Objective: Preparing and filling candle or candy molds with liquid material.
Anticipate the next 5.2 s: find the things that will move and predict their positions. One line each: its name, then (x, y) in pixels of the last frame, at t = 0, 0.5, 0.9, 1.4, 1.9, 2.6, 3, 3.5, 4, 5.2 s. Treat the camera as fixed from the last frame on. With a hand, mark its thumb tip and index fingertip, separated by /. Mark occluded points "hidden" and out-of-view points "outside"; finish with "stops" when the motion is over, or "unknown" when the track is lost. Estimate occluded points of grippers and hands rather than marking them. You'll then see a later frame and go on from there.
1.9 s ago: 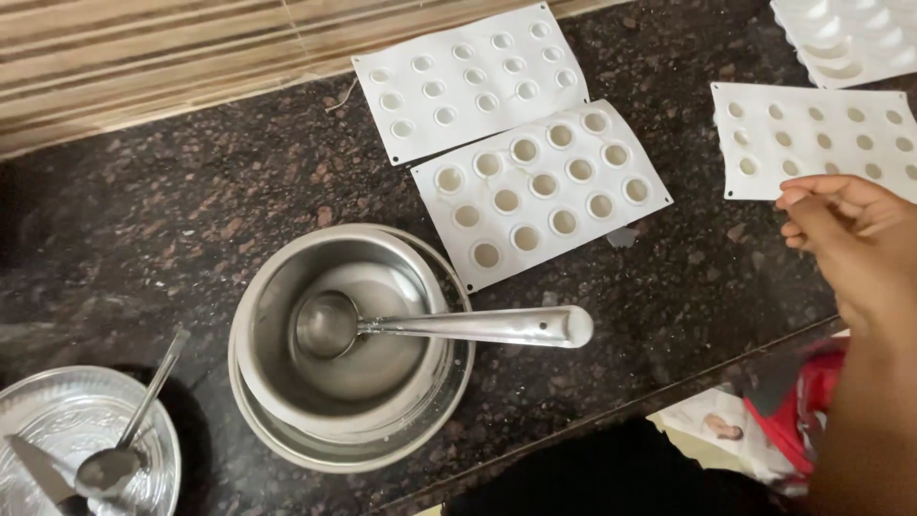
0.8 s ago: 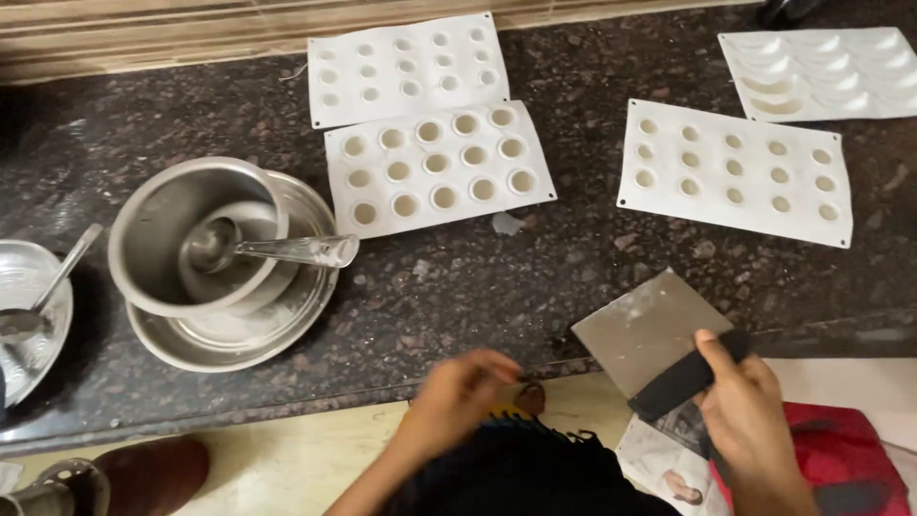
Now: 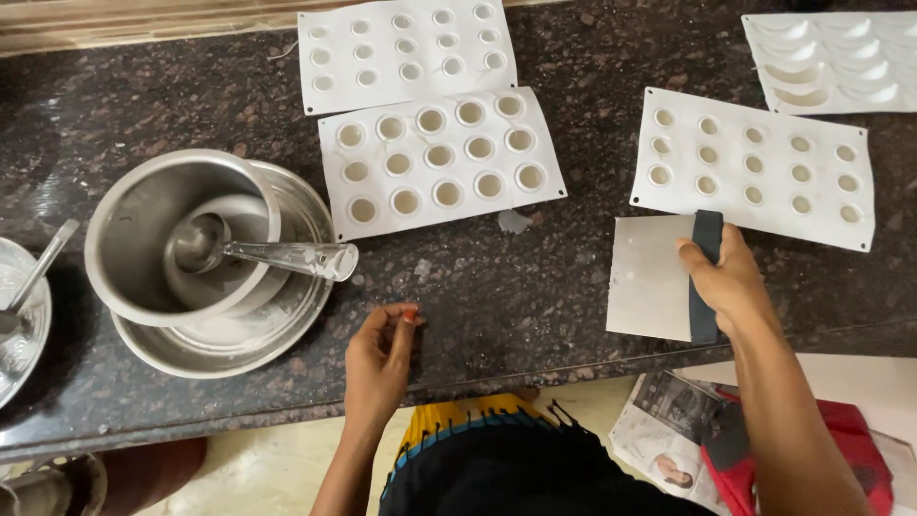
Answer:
steel bench scraper with dark handle: (663, 278) (586, 275) (596, 258) (573, 262) (534, 286) (511, 305) (485, 311) (452, 320) (433, 329) (454, 330)
white wax scrap: (513, 221) (513, 221) (513, 221) (522, 226) (483, 250) (458, 264) (409, 277) (373, 291) (350, 291) (405, 288)
left hand: (409, 314)/(415, 310) (429, 301)/(437, 295) (411, 312)/(416, 307) (421, 299)/(426, 291) (384, 321)/(388, 313) (380, 326)/(372, 300) (350, 334)/(336, 306) (317, 350)/(311, 311) (353, 340)/(342, 305) (431, 333)/(389, 292)
right hand: (669, 242)/(681, 230) (611, 242)/(626, 230) (602, 222)/(612, 216) (579, 229)/(588, 225) (538, 251)/(553, 240) (521, 270)/(533, 261) (482, 277)/(501, 271) (457, 284)/(475, 282) (426, 294)/(443, 287) (454, 297)/(465, 290)

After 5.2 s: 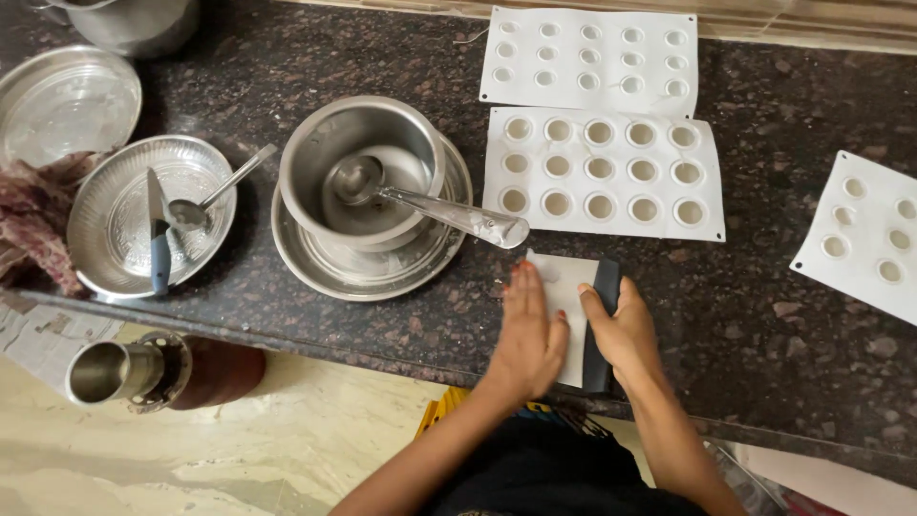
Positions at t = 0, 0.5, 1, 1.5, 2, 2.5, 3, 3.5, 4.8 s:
steel bench scraper with dark handle: (573, 321) (576, 321) (529, 360) (324, 322) (179, 171) (146, 245) (135, 384) (150, 372) (140, 373)
white wax scrap: (542, 267) (555, 274) (503, 297) (293, 249) (124, 123) (82, 211) (83, 366) (117, 359) (94, 351)
left hand: (558, 315)/(525, 266) (523, 308)/(509, 263) (336, 341)/(348, 307) (40, 286)/(57, 250) outside outside outside (67, 396)/(71, 372) (87, 367)/(94, 351)
right hand: (584, 289)/(593, 286) (595, 291)/(594, 288) (549, 315)/(543, 313) (327, 272)/(333, 275) (157, 132)/(166, 134) (104, 208)/(129, 210) (101, 360)/(118, 360) (129, 358)/(143, 353) (121, 351)/(138, 347)

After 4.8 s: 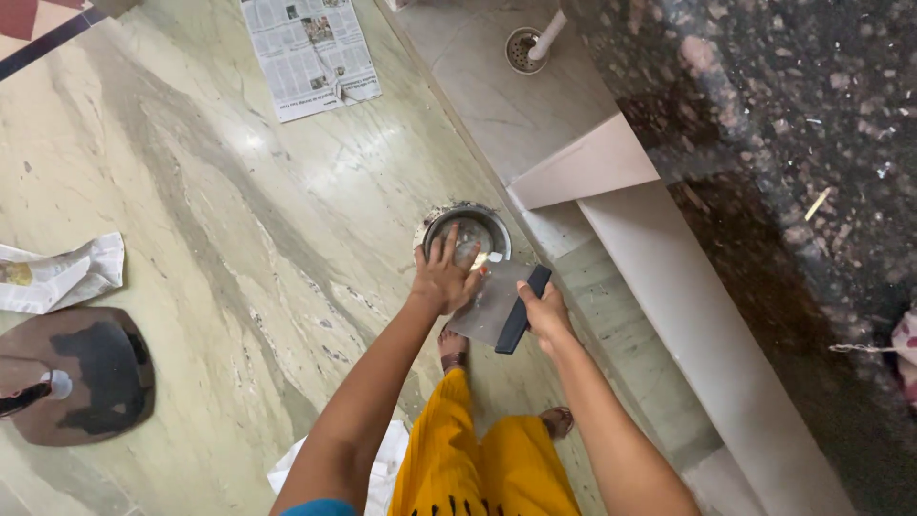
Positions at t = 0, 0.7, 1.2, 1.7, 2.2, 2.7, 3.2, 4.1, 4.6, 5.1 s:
steel bench scraper with dark handle: (499, 305) (514, 319) (639, 487) outside outside outside hidden hidden hidden hidden
long steel ladle: outside outside outside outside outside outside outside (517, 258) (517, 256) (504, 278)
left hand: (484, 276)/(484, 249) (488, 262)/(486, 255) (498, 293)/(479, 294) (580, 371)/(562, 367) (675, 496)/(662, 502) outside (481, 501)/(451, 471) (393, 405)/(379, 377) (410, 391)/(403, 365) (452, 372)/(449, 347)
right hand: (520, 283)/(525, 283) (540, 300)/(542, 298) (725, 502)/(703, 464) outside outside outside outside (548, 298)/(543, 285) (550, 293)/(545, 280) (545, 314)/(537, 296)

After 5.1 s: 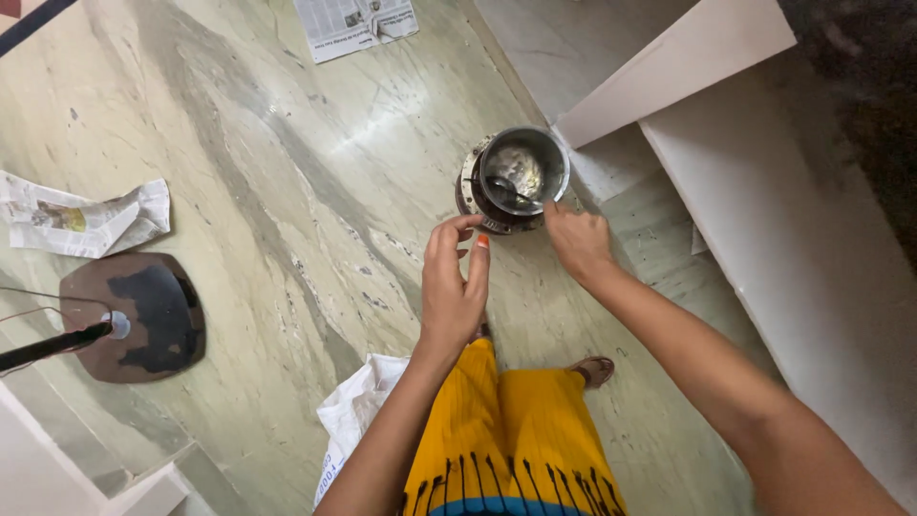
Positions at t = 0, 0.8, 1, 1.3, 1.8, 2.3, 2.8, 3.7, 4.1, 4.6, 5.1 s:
long steel ladle: (524, 198) (517, 186) (524, 174) (524, 200) (527, 177) (524, 186) (528, 202) (534, 192) (540, 198) (545, 177) (535, 205)
left hand: (481, 242)/(478, 220) (494, 243)/(494, 218) (495, 244)/(495, 219) (496, 242)/(497, 220) (469, 239)/(469, 216) (464, 247)/(465, 226) (465, 249)/(466, 229) (472, 256)/(472, 236) stops
right hand: (565, 224)/(558, 207) (546, 218)/(543, 206) (548, 208)/(546, 191) (554, 220)/(553, 206) (557, 209)/(553, 196) (563, 211)/(556, 199) (571, 222)/(566, 215) (579, 214)/(570, 199) (582, 212)/(582, 205) (588, 210)/(582, 196) (575, 230)/(574, 219)

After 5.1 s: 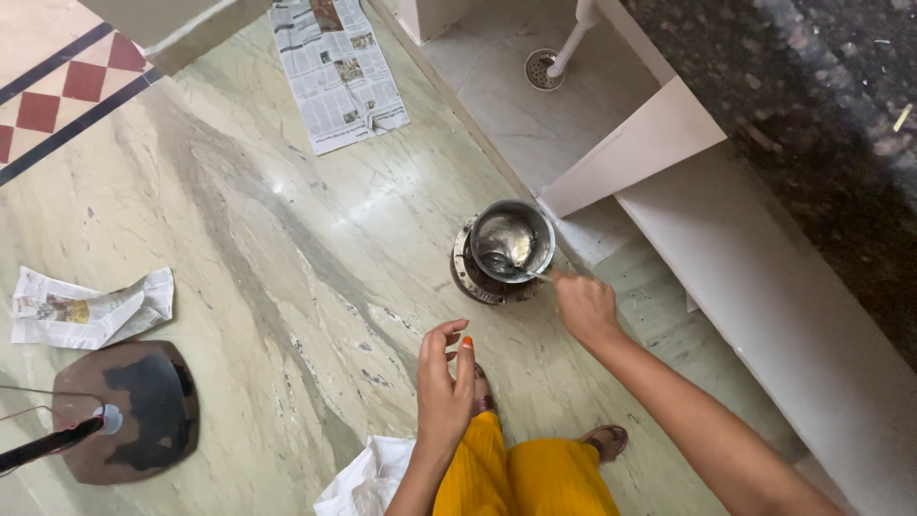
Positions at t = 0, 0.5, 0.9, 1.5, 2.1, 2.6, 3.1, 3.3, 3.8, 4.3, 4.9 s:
long steel ladle: (526, 271) (535, 253) (528, 270) (545, 245) (527, 271) (546, 250) (529, 262) (530, 270) (527, 246) (520, 269) (526, 263)
right hand: (565, 293)/(563, 283) (564, 277)/(564, 272) (563, 287)/(562, 276) (586, 280)/(580, 268) (576, 293)/(567, 284) (573, 262)/(574, 257) (560, 280)/(556, 265) (563, 281)/(558, 268) (567, 273)/(557, 260) (560, 284)/(553, 277) (566, 281)/(557, 267)

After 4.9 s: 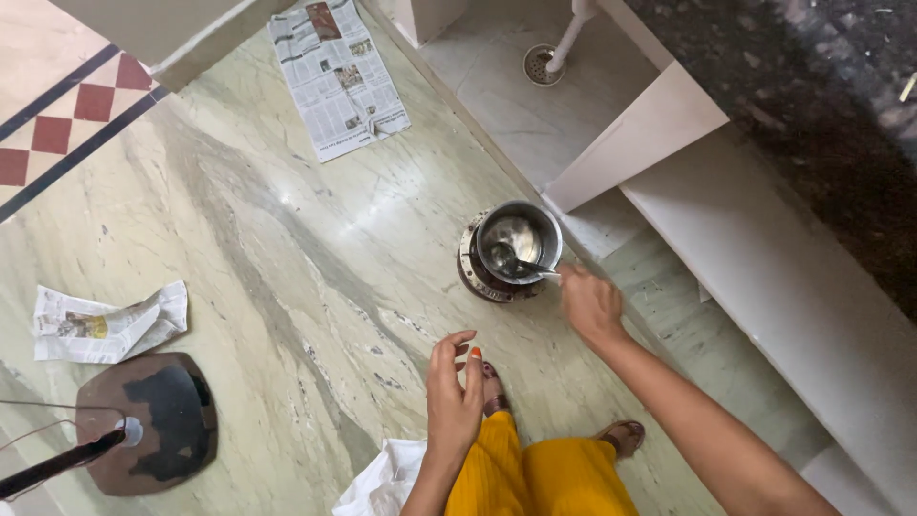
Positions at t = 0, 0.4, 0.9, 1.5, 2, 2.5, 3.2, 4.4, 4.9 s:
long steel ladle: (532, 267) (541, 271) (544, 260) (536, 259) (525, 266) (536, 275) (524, 274) (525, 279) (554, 283)
left hand: (475, 355)/(472, 335) (477, 354)/(473, 335) (476, 352)/(473, 332) (476, 352)/(474, 332) (475, 349)/(472, 329) (470, 341)/(468, 322) stops
right hand: (572, 283)/(563, 270) (576, 287)/(569, 276) (571, 282)/(570, 275) (565, 283)/(564, 273) (566, 284)/(563, 276) (563, 290)/(561, 281) (560, 291)/(560, 284) (557, 300)/(562, 289) (597, 332)/(595, 313)

